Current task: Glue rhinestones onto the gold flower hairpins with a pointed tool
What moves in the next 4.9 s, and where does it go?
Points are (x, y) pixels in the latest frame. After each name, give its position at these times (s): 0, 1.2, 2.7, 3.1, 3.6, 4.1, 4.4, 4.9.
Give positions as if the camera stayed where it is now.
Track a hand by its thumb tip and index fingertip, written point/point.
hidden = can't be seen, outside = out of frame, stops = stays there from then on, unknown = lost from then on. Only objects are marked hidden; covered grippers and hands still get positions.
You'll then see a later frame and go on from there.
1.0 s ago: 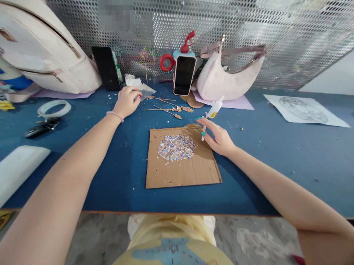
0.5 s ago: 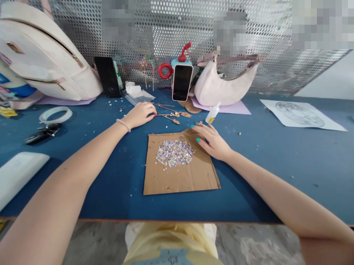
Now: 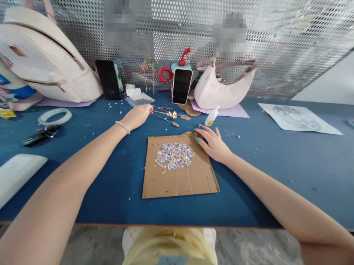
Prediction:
gold flower hairpin: (168, 113) (174, 112) (225, 138) (199, 156) (189, 166) (186, 165) stops
cardboard sheet with rhinestones: (180, 165) (178, 150) stops
left hand: (150, 111)/(153, 112) (153, 113)/(160, 111) (191, 149)/(199, 152) (188, 173)/(190, 182) (193, 182)/(192, 184) (193, 178)/(193, 172) (192, 179)/(193, 167) (190, 177)/(190, 159)
right hand: (199, 139)/(194, 131) (187, 178)/(176, 170) (203, 143)/(200, 144) (190, 165)/(187, 173) (184, 168)/(189, 170) (196, 150)/(194, 145) (212, 130)/(213, 125) (206, 121)/(209, 113)

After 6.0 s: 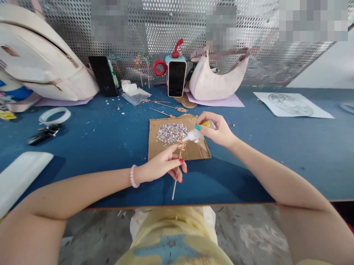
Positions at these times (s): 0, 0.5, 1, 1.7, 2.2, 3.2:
glue bottle with yellow label: (198, 132) (197, 132) (202, 125) (200, 121) (196, 132) (197, 133)
left hand: (184, 160)/(188, 146) (184, 160)/(188, 146) (185, 160)/(188, 145) (184, 160)/(188, 145) (180, 157)/(180, 154) (178, 157)/(185, 150)
right hand: (196, 127)/(198, 127) (197, 128)/(198, 127) (204, 112)/(202, 116) (209, 114)/(202, 113) (190, 131)/(195, 130) (192, 132)/(197, 131)

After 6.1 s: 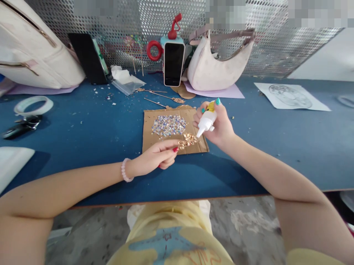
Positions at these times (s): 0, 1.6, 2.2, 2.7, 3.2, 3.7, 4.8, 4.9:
gold flower hairpin: (180, 146) (182, 163) (168, 151) (167, 150) (170, 152) (171, 152) stops
glue bottle with yellow label: (207, 119) (204, 137) (199, 127) (192, 131) (190, 135) (192, 135) (190, 131) (190, 131)
left hand: (179, 150)/(183, 153) (180, 165)/(185, 166) (165, 154)/(162, 155) (161, 151)/(157, 155) (164, 152)/(159, 153) (163, 152)/(159, 152) (158, 149)/(162, 152) (158, 149)/(161, 152)
right hand: (219, 94)/(204, 112) (200, 114)/(203, 131) (213, 104)/(197, 123) (192, 114)/(196, 128) (178, 136)/(190, 133) (179, 135)/(190, 132) (181, 125)/(190, 127) (182, 125)/(190, 127)

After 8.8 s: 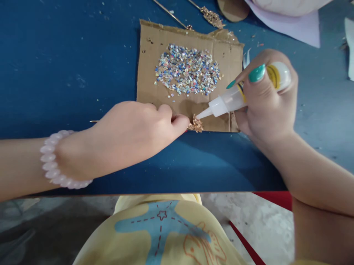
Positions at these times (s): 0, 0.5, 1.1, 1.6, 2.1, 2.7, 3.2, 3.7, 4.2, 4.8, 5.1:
glue bottle with yellow label: (242, 92) (241, 94) (245, 93) (253, 90) (281, 87) (294, 88) (290, 91) (283, 93) (274, 97) (273, 99) (270, 101)
left hand: (156, 119)/(165, 125) (155, 118)/(161, 127) (156, 117)/(160, 125) (154, 118)/(160, 125) (170, 122)/(164, 127) (174, 127)/(160, 128) (178, 127)/(160, 126) (184, 129)/(161, 126) (179, 128)/(164, 127) stops
right hand: (258, 69)/(239, 89) (254, 68)/(242, 91) (251, 69)/(245, 90) (260, 64)/(249, 89) unknown

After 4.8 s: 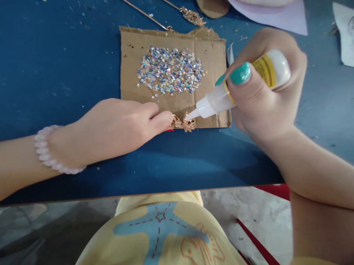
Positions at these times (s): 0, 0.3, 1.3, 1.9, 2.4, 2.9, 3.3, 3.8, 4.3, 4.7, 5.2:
gold flower hairpin: (176, 123) (176, 123) (176, 122) (176, 123) (177, 124) (176, 124) (177, 124) (174, 114) stops
glue bottle with yellow label: (238, 89) (236, 92) (239, 100) (240, 97) (239, 98) (243, 96) (237, 100) (251, 93) (244, 111) (237, 115) (241, 107)
left hand: (163, 124)/(152, 125) (162, 125)/(151, 126) (157, 121)/(156, 123) (157, 121)/(156, 122) (152, 118)/(157, 123) (151, 119)/(154, 124) (157, 122)/(157, 121) (162, 119)/(151, 122) (160, 116)/(149, 121) (162, 117)/(150, 120) (162, 118)/(150, 120)
right hand: (232, 66)/(230, 89) (230, 69)/(226, 92) (222, 94)/(225, 103) (222, 96)/(228, 98) (225, 96)/(227, 98) (228, 87)/(226, 95) (219, 106)/(226, 102) (237, 92)/(232, 93) (217, 118)/(231, 109) (207, 128)/(223, 112) (219, 115)/(231, 105)

